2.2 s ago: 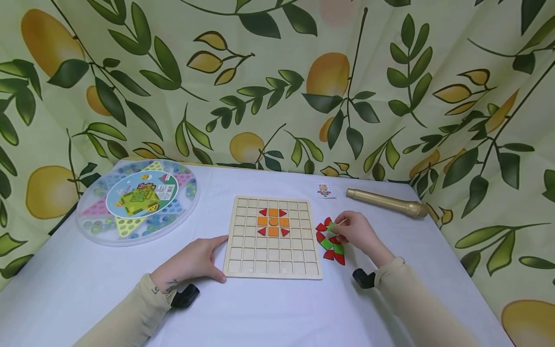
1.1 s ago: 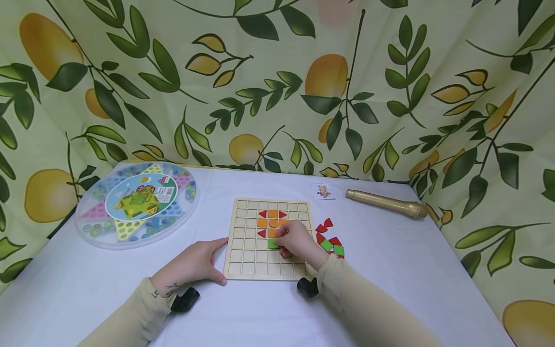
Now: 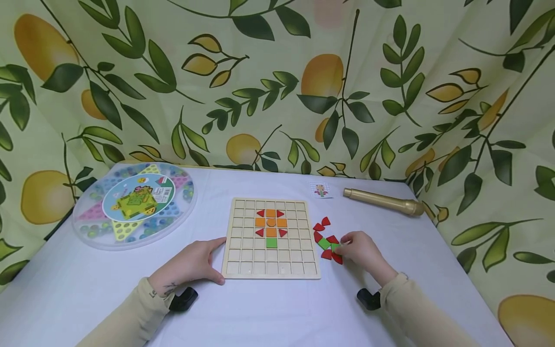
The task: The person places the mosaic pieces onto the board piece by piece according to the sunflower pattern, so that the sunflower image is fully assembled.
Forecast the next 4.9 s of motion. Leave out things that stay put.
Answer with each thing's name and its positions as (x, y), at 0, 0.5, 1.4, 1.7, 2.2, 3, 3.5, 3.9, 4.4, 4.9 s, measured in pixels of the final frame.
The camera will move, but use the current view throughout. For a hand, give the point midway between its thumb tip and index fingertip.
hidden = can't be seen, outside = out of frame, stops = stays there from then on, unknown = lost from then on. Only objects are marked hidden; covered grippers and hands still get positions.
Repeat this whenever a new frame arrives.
green square tile: (338, 248) (336, 247) (274, 254) stops
green square tile: (324, 244) (324, 244) (324, 244) (324, 244) hidden hidden hidden (309, 242) (277, 266) (272, 266)
right hand: (342, 250) (340, 250) (277, 251) (277, 253) (306, 238) (326, 249) (326, 246) (312, 240) (279, 264) (276, 266)

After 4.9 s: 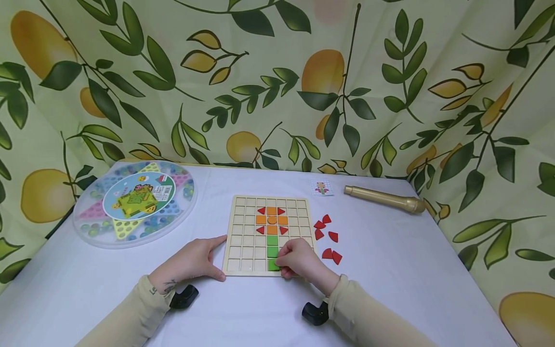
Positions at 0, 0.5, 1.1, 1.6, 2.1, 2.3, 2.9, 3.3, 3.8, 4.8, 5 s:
red quarter-circle tile: (334, 236) (334, 236) (333, 236) (334, 235) (320, 228) (302, 232) (285, 238) stops
right hand: (277, 264) (282, 257) (338, 234) (338, 242) (318, 231) (303, 231) (288, 240) (286, 242) (285, 243) (328, 220) (329, 222)

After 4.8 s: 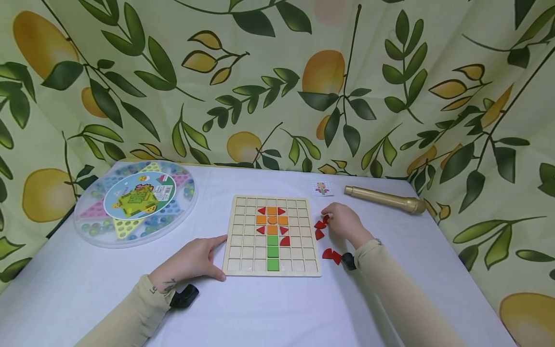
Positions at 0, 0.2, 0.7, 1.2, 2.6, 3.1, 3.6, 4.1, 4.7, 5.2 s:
red quarter-circle tile: (326, 219) (326, 219) (328, 218) (298, 236) (295, 242) stops
red quarter-circle tile: (320, 225) (320, 225) (320, 225) hidden hidden (319, 225) (324, 226) (299, 233) (287, 245) (285, 249)
right hand: (329, 220) (329, 223) (326, 220) (302, 236) (306, 232) (323, 226) (328, 230) (301, 230) (286, 244) (286, 248)

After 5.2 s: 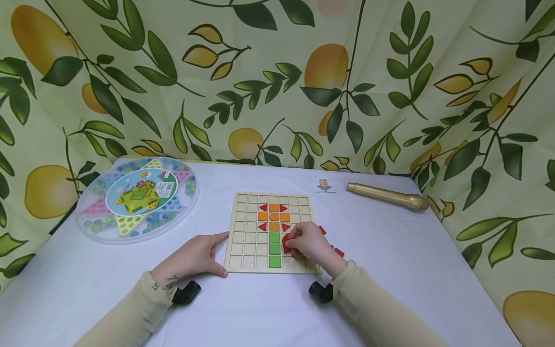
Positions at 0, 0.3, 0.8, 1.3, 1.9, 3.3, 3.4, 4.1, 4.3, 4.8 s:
red quarter-circle tile: (323, 230) (323, 230) (323, 230) (323, 230) (323, 230) (321, 231) (320, 231) (299, 223) (293, 220) (263, 234)
right hand: (288, 245) (288, 246) (287, 249) (287, 250) (288, 250) (324, 231) (323, 233) (313, 223) (293, 222) (264, 232)

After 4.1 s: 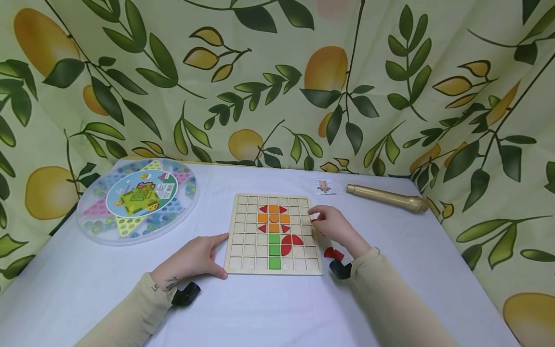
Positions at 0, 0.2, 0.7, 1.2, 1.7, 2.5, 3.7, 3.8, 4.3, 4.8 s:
red quarter-circle tile: (299, 224) (293, 222) (263, 235) (261, 239) stops
red quarter-circle tile: (330, 253) (330, 253) (330, 253) (330, 253) (330, 253) (330, 253) (330, 252) (330, 252) (272, 227) (250, 235)
right hand: (313, 224) (293, 224) (264, 233) (260, 236) (261, 237) (261, 238) (334, 259) (333, 257) (277, 230) (253, 235)

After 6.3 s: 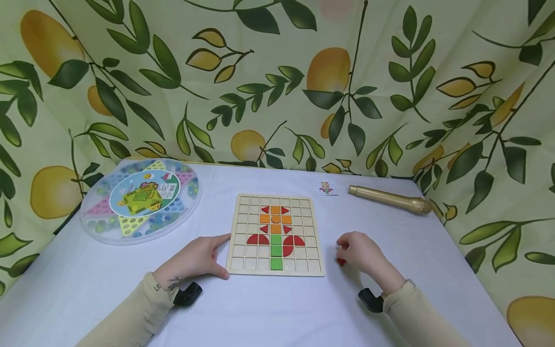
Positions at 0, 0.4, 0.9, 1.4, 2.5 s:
red quarter-circle tile: (341, 260) (341, 255) (309, 237) (265, 247) hidden
right hand: (340, 253) (344, 263) (305, 241) (266, 248) unknown

